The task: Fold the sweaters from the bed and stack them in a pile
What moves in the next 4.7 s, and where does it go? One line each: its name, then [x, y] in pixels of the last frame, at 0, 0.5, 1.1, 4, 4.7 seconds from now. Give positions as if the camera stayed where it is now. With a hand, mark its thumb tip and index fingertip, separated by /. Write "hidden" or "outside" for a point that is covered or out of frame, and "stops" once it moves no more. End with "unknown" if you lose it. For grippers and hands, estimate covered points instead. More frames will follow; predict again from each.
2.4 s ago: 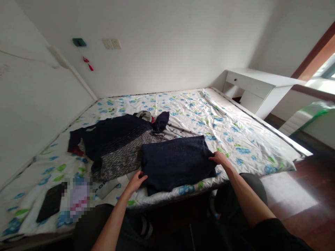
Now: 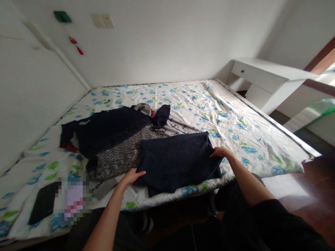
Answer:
plain dark blue sweater: [178, 162] [179, 163] [180, 163] [273, 163] [273, 163]
left hand: [147, 173]/[145, 172] [146, 174]/[143, 175] [141, 176]/[138, 178] [210, 173]/[204, 166] unknown
right hand: [209, 158]/[213, 155] [210, 159]/[216, 159] [213, 160]/[217, 160] unknown

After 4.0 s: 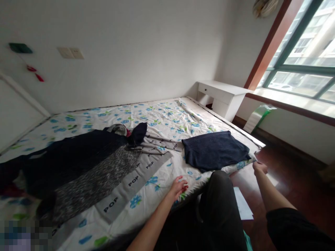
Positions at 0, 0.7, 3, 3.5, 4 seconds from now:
navy sweater with speckled gray shoulders: [71, 167] [71, 167] hidden [149, 170] [151, 183]

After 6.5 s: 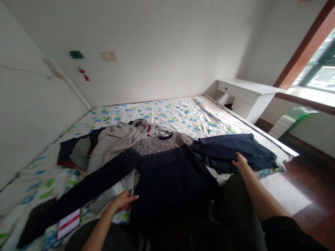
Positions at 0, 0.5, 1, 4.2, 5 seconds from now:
left hand: [144, 199]/[134, 199] [137, 210]/[130, 208] [138, 209]/[132, 206] [137, 145]/[136, 142] [140, 163]/[141, 163]
right hand: [233, 149]/[233, 151] [229, 116]/[235, 104] [227, 155]/[228, 154] [193, 153]/[190, 154] [193, 152]/[192, 150]

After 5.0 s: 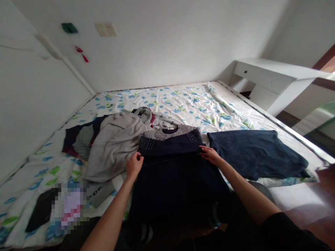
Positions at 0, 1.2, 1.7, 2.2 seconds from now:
right hand: [201, 149]/[199, 146] [192, 152]/[193, 150] [194, 150]/[196, 149] [199, 147]/[201, 143]

